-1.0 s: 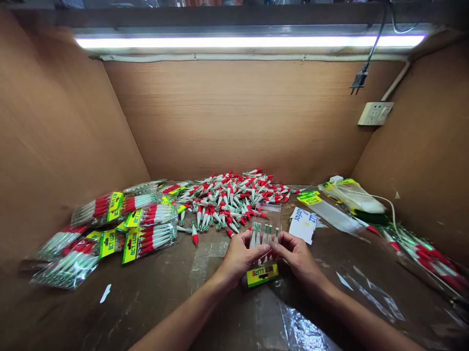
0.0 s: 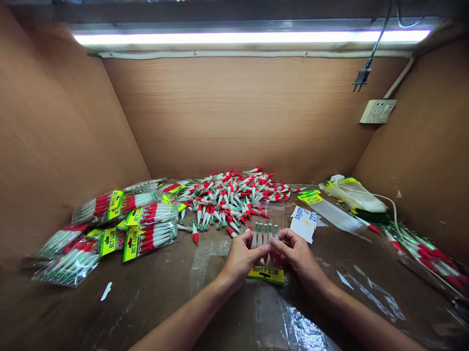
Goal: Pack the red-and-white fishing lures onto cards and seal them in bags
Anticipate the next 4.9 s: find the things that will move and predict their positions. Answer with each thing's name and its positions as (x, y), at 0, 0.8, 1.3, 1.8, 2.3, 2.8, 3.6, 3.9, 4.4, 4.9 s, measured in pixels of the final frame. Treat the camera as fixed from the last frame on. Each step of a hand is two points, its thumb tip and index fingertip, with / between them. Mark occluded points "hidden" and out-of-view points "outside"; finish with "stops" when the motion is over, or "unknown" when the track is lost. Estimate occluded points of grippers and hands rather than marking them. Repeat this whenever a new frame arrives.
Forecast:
clear lure bag with yellow header: (266, 252) (268, 272) (262, 288) (266, 279) (264, 279) (265, 280) (268, 285) stops
left hand: (273, 245)/(268, 242) (281, 258)/(276, 254) (277, 278)/(275, 249) outside/(276, 278) (282, 347)/(271, 274) (283, 346)/(269, 272) outside/(276, 277) outside/(279, 279) outside/(280, 281) (279, 280)/(273, 244)
right hand: (273, 238)/(275, 241) (279, 230)/(280, 239) (285, 234)/(282, 235) (281, 253)/(281, 256) (281, 256)/(282, 262) (280, 257)/(280, 261) (279, 253)/(272, 252) (277, 259)/(266, 254) (277, 258)/(277, 262) (283, 251)/(282, 241)

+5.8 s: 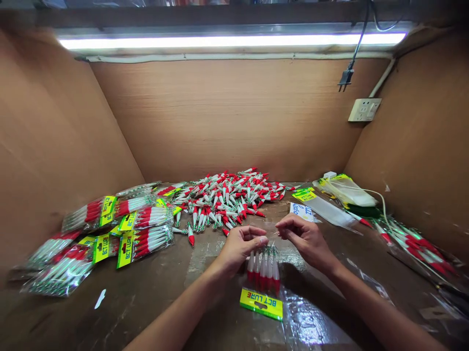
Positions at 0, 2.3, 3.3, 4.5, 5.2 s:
clear lure bag with yellow header: (263, 276) (265, 272) (259, 270) (282, 308) (282, 309)
left hand: (269, 239)/(266, 235) (261, 226)/(265, 225) (249, 239)/(253, 240) (272, 281)/(282, 273) (260, 326)/(274, 280)

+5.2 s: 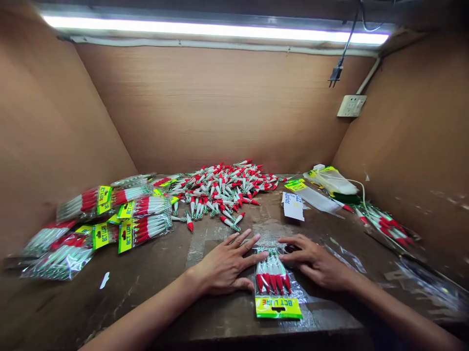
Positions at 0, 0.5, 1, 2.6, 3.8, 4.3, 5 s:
clear lure bag with yellow header: (274, 281) (258, 260) (148, 167) (72, 213) stops
white card holder with blue lettering: (293, 206) (293, 206) (292, 207) (247, 259) (249, 253) (250, 251) (253, 252)
left hand: (255, 292)/(268, 255) (254, 244)/(254, 234) (162, 184)/(182, 183) (241, 281)/(239, 239) (241, 263)/(246, 251) (242, 264)/(246, 246) (244, 263)/(245, 245)
right hand: (295, 257)/(280, 253) (267, 239)/(268, 234) (288, 215)/(291, 202) (183, 222)/(188, 220) (160, 233)/(152, 229) (169, 197)/(163, 199) (175, 206)/(173, 208)

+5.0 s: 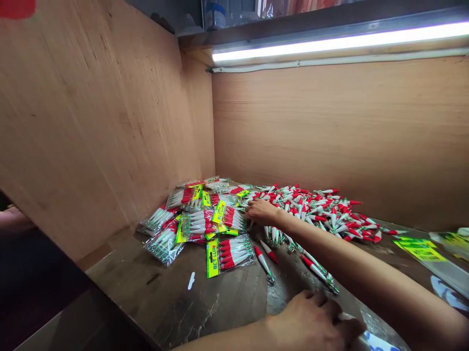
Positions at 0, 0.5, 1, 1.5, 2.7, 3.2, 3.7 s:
white card holder with blue lettering: (370, 339) (344, 337) stops
clear lure bag with yellow header: (229, 253) (229, 253) (229, 253) (228, 283) (151, 337) hidden hidden
left hand: outside/(361, 322) (297, 285)/(306, 271) (200, 231)/(222, 217) (170, 285)/(202, 252) (184, 265)/(177, 237) (130, 302)/(127, 255) unknown
right hand: (253, 218)/(250, 219) (313, 212)/(317, 217) (417, 304)/(405, 268) (224, 266)/(204, 238) outside (206, 218)/(188, 196) (209, 211)/(200, 190)

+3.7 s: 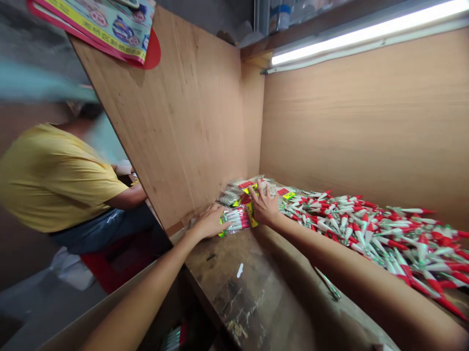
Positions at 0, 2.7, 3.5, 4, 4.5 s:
clear lure bag with yellow header: (284, 193) (284, 193) (284, 193) (284, 193) (254, 190)
right hand: (256, 207)/(249, 187) (264, 206)/(259, 187) (267, 198)/(256, 190) unknown

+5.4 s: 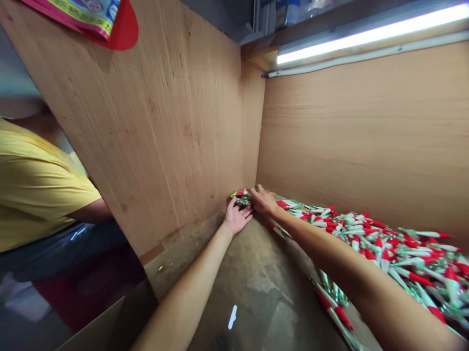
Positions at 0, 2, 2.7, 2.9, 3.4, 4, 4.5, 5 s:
right hand: (257, 201)/(249, 190) outside/(387, 345) outside outside outside outside unknown

